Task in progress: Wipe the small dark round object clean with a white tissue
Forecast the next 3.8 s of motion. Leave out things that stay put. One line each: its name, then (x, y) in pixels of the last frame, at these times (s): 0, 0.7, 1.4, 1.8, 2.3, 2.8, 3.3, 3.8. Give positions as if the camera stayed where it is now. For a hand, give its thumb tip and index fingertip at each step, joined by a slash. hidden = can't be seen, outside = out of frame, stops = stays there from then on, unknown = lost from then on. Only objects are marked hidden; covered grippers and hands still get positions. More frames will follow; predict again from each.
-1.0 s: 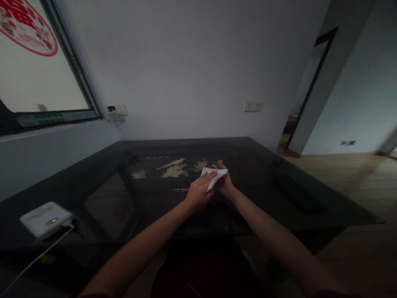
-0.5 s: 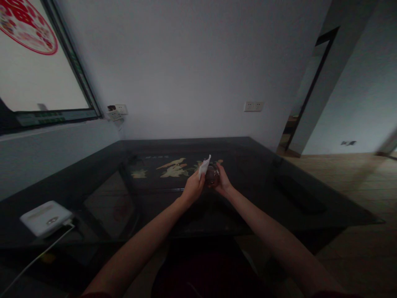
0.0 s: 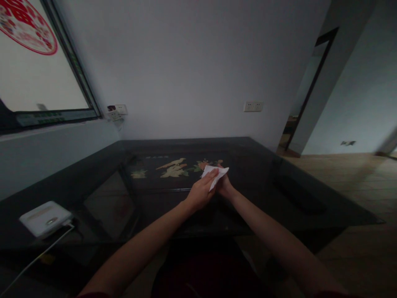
white tissue: (215, 174) (210, 171) (211, 173) (207, 168) (215, 172) (210, 171) (211, 171) (212, 175)
left hand: (214, 186)/(221, 173) (209, 179)/(213, 169) (210, 181)/(215, 171) (207, 175)/(210, 166) (213, 181)/(219, 169) (209, 179)/(214, 169) (211, 180)/(216, 169) (209, 184)/(216, 173)

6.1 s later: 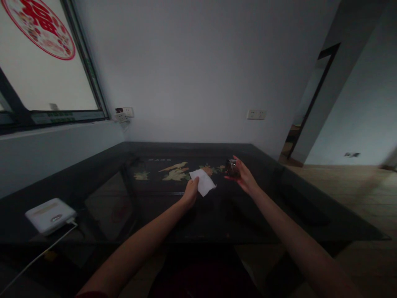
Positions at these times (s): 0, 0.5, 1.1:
white tissue: (203, 182) (212, 192) (213, 192)
small dark round object: (232, 170) (240, 176) (239, 177)
left hand: (200, 176)/(204, 177) (209, 186)/(207, 179) (207, 190)/(205, 173)
right hand: (236, 163)/(234, 158) (232, 179)/(237, 170) (232, 181)/(237, 171)

